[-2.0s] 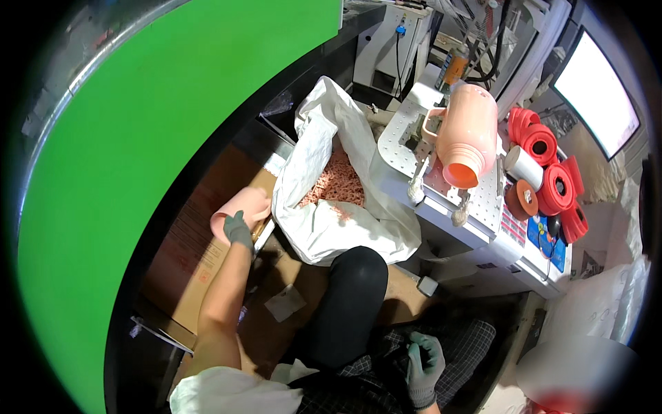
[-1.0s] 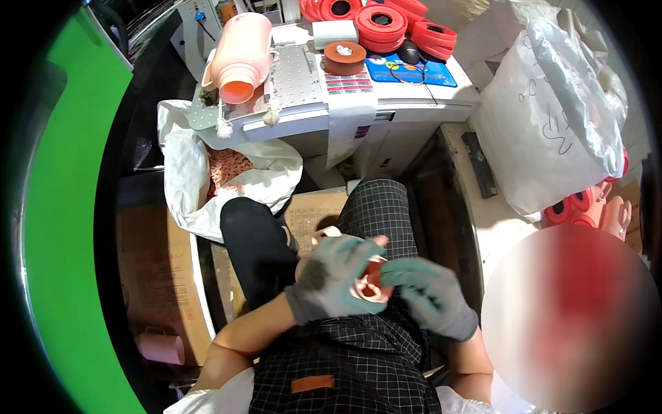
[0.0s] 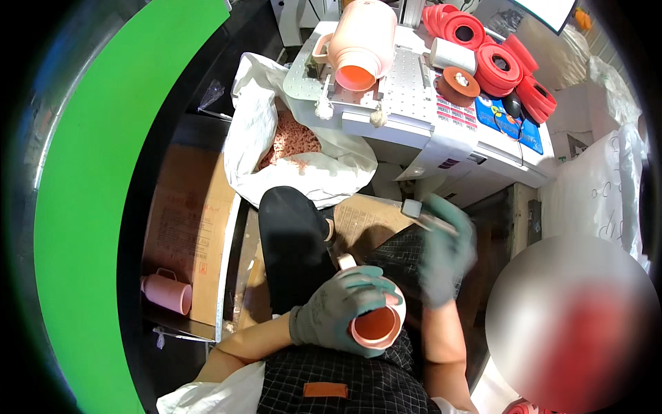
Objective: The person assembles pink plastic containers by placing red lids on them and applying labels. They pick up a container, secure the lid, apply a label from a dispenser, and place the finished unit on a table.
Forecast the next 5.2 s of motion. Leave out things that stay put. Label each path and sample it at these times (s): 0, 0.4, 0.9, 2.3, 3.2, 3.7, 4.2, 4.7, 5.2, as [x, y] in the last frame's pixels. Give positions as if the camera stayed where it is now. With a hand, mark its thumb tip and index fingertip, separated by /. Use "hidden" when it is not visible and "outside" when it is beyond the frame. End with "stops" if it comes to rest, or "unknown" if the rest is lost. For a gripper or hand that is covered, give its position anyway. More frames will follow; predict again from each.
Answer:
pink plastic jug: [372, 308] [353, 284] [369, 277] [370, 284] [375, 294] [375, 294] [375, 294] [375, 294] [389, 289]
left hand: [383, 344]/[396, 297] [383, 319]/[404, 283] [393, 304]/[429, 260] [389, 273]/[392, 262] [419, 167]/[401, 150] [428, 185]/[421, 163] [458, 174]/[455, 162] [446, 222]/[455, 213] [425, 363]/[431, 360]
right hand: [431, 228]/[446, 202] [439, 247]/[437, 242] [529, 324]/[530, 324] [371, 304]/[392, 296] [420, 335]/[444, 307] [462, 193]/[455, 177] [452, 188]/[454, 172] [478, 213]/[480, 199] [418, 346]/[439, 306]

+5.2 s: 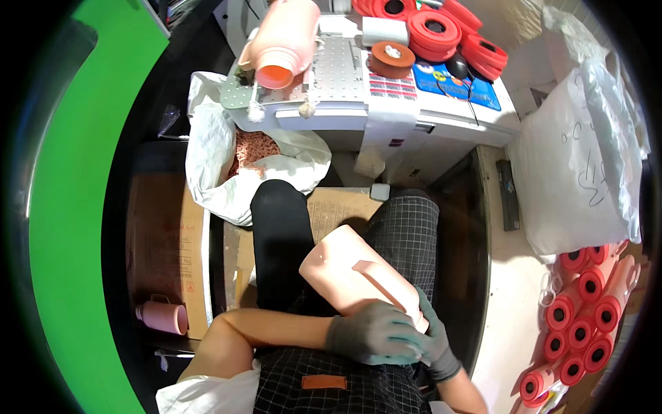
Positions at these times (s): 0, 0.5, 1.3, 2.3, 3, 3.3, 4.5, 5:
pink plastic jug: [360, 279] [346, 271] [418, 205] [288, 29] [289, 35] stops
pink plastic jug: [283, 39] [283, 39] [285, 35] [304, 277] [321, 275] [327, 265] [335, 233] [346, 251]
red round lid: [434, 28] [434, 28] [434, 28] [434, 28] [434, 28] [434, 28] [422, 239] [440, 262]
small barcode label: hidden [302, 257] [426, 152] hidden hidden hidden [353, 226] [374, 253]
left hand: [402, 352]/[407, 348] [291, 261]/[292, 261] [280, 116]/[281, 83] [318, 278]/[299, 232] [318, 276]/[304, 229] [315, 266]/[308, 222] [258, 211]/[290, 202] [261, 230]/[274, 221]
right hand: [397, 333]/[416, 288] [362, 331]/[398, 282] [468, 281]/[468, 233] [276, 87]/[269, 43] [352, 66]/[363, 39] [451, 56]/[455, 44] [407, 277]/[430, 234] [421, 296]/[443, 259]

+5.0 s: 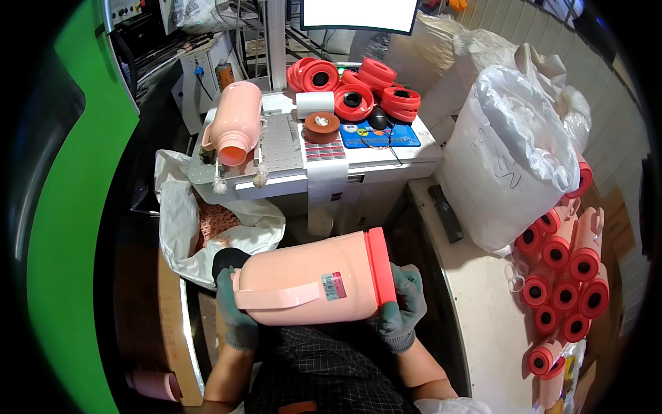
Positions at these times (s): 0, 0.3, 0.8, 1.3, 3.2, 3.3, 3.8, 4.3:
pink plastic jug: [306, 280] [306, 283] [306, 306] [317, 285] [589, 141] stops
pink plastic jug: [155, 385] [155, 385] [155, 385] [155, 385] [155, 385] [155, 385] [155, 385] [150, 332]
red round lid: [381, 270] [385, 279] [395, 316] [404, 286] [603, 171] stops
small barcode label: [333, 286] [334, 303] [332, 347] [340, 311] hidden hidden hidden hidden
left hand: [237, 279]/[246, 273] [234, 274]/[241, 271] [244, 273]/[248, 273] [267, 270]/[257, 258] [322, 296]/[321, 281] [317, 293]/[311, 276] [151, 297]/[146, 295] [157, 291]/[154, 287]
right hand: [375, 301]/[385, 270] [395, 306]/[388, 276] [500, 262]/[456, 203] [435, 274]/[403, 244] [557, 150]/[575, 144] [520, 226]/[545, 209] [335, 325]/[339, 303] [298, 318]/[298, 296]

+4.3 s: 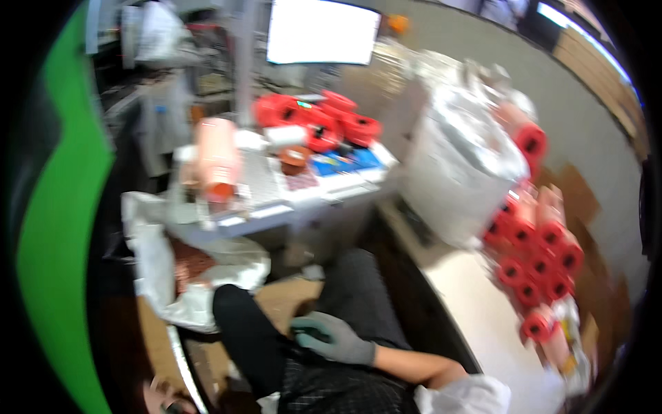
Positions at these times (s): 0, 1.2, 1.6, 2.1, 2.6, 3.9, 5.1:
pink plastic jug: [160, 398] [318, 330] [315, 326] [329, 339] [347, 302] [362, 323] [341, 314]
left hand: [149, 356]/[144, 352] [380, 341]/[382, 308] [369, 360]/[391, 316] [354, 363]/[361, 325] [341, 341]/[345, 298] [360, 322]/[358, 288] [331, 313]/[328, 297]
right hand: [302, 340]/[295, 321] [401, 323]/[399, 316] [379, 358]/[375, 348] [375, 268]/[374, 250] [375, 288]/[370, 287] [362, 286]/[345, 282] [331, 333]/[333, 312]

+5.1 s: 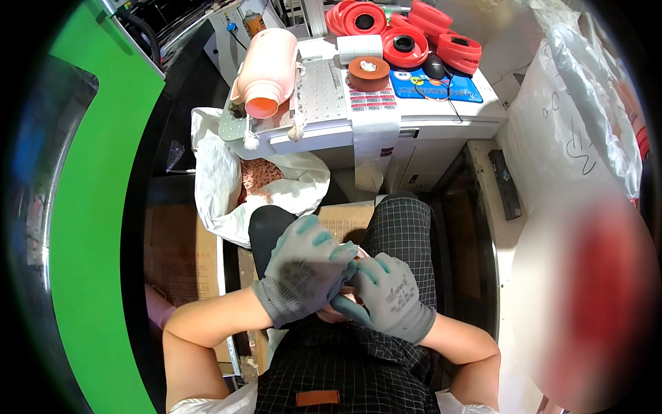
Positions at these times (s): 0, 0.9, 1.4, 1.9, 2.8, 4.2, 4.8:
pink plastic jug: [341, 290] [356, 280] [362, 286] [362, 286] [362, 286] [364, 267] [342, 276]
white label backing strip: [375, 132] [375, 132] [385, 147] [383, 130] [379, 147] [376, 133] [376, 133]
small barcode label: hidden hidden [405, 170] [403, 174] [401, 182] [330, 269] [305, 264]
left hand: [345, 276]/[349, 256] [372, 202]/[358, 176] [374, 188]/[387, 181] [395, 166]/[393, 155] [299, 203]/[288, 185] [322, 273]/[320, 265] [301, 264]/[296, 272]
right hand: [337, 298]/[350, 275] [382, 326]/[388, 318] [426, 207]/[443, 181] [400, 180]/[398, 165] [408, 191]/[402, 178] [388, 332]/[423, 282] [373, 332]/[401, 284]

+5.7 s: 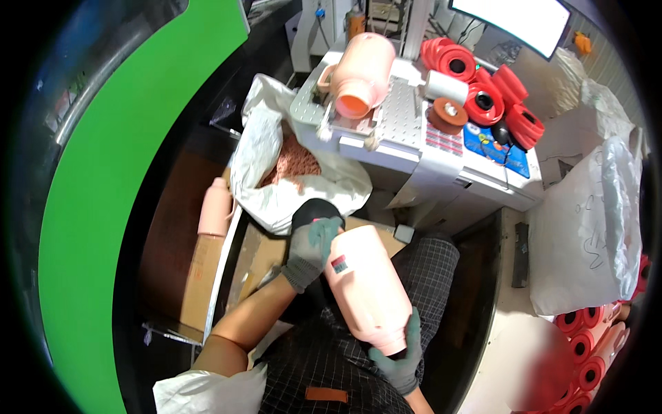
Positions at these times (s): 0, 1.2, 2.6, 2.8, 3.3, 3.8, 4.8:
pink plastic jug: [362, 73] [342, 295] [359, 287] [374, 299] [374, 306] [368, 289] [381, 278]
pink plastic jug: [368, 288] [363, 67] [368, 72] stops
red round lid: [484, 103] [484, 103] [484, 103] [484, 103] [484, 103] [484, 103] [453, 309]
left hand: [338, 234]/[341, 221] [359, 305]/[354, 259] [380, 264]/[392, 238] [383, 286]/[399, 243] [374, 302]/[384, 261] [356, 290]/[362, 251] [330, 251]/[339, 251]
right hand: [370, 349]/[417, 311] [352, 118]/[344, 80] [482, 381]/[487, 380] [480, 382]/[486, 381] [493, 269]/[499, 264] [474, 127]/[479, 121] [438, 313]/[456, 301]

